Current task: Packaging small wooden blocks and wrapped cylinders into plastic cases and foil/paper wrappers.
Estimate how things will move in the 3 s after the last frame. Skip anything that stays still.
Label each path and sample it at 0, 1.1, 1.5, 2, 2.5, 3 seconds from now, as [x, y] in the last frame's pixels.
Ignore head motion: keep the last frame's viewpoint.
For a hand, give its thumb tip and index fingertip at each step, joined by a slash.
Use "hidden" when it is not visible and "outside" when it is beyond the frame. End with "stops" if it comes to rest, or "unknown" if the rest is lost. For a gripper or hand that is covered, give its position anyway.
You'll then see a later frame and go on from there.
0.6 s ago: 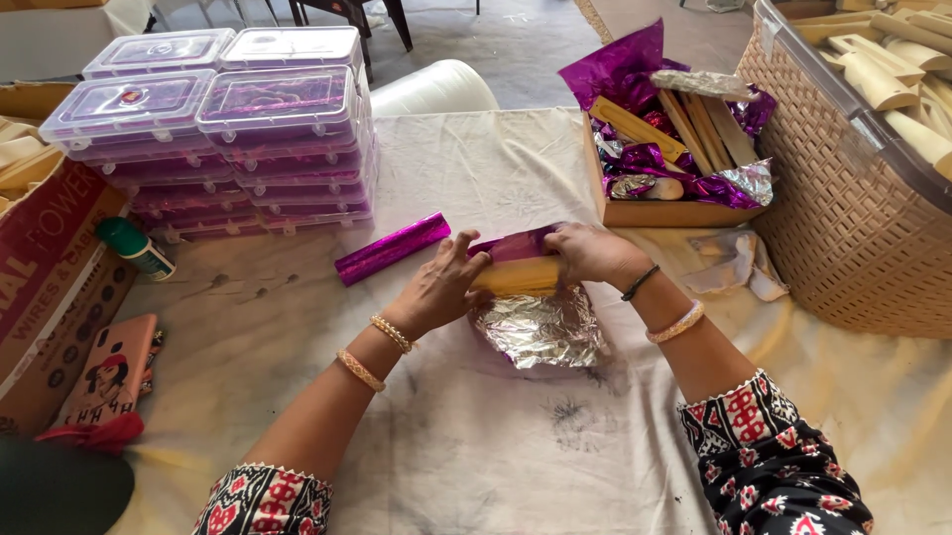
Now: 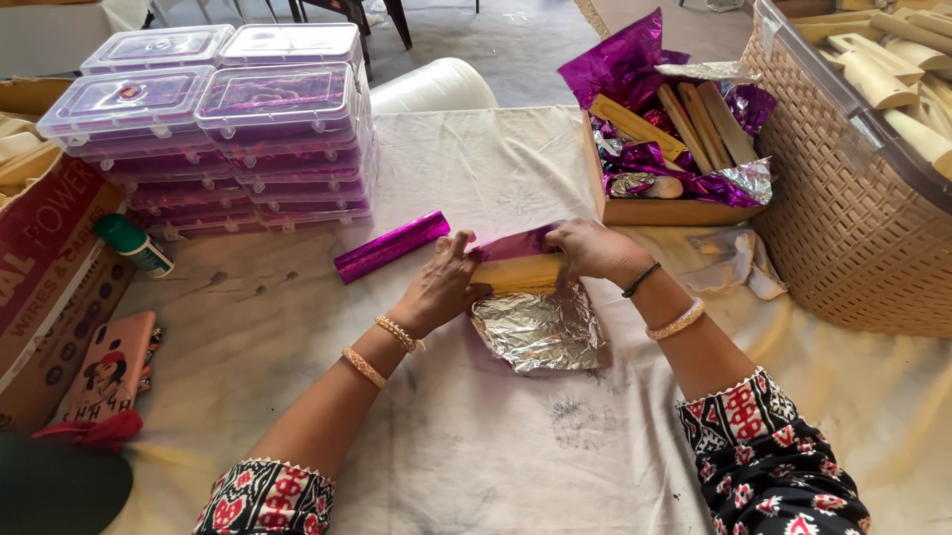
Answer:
left hand: [480, 292]/[477, 260] [497, 279]/[493, 258] [499, 324]/[504, 257] [498, 325]/[488, 253] [498, 322]/[485, 251] [498, 321]/[491, 245]
right hand: [564, 280]/[551, 250] [534, 231]/[546, 213] [544, 271]/[525, 229] [534, 289]/[519, 244] [540, 295]/[524, 255] [540, 292]/[528, 255]

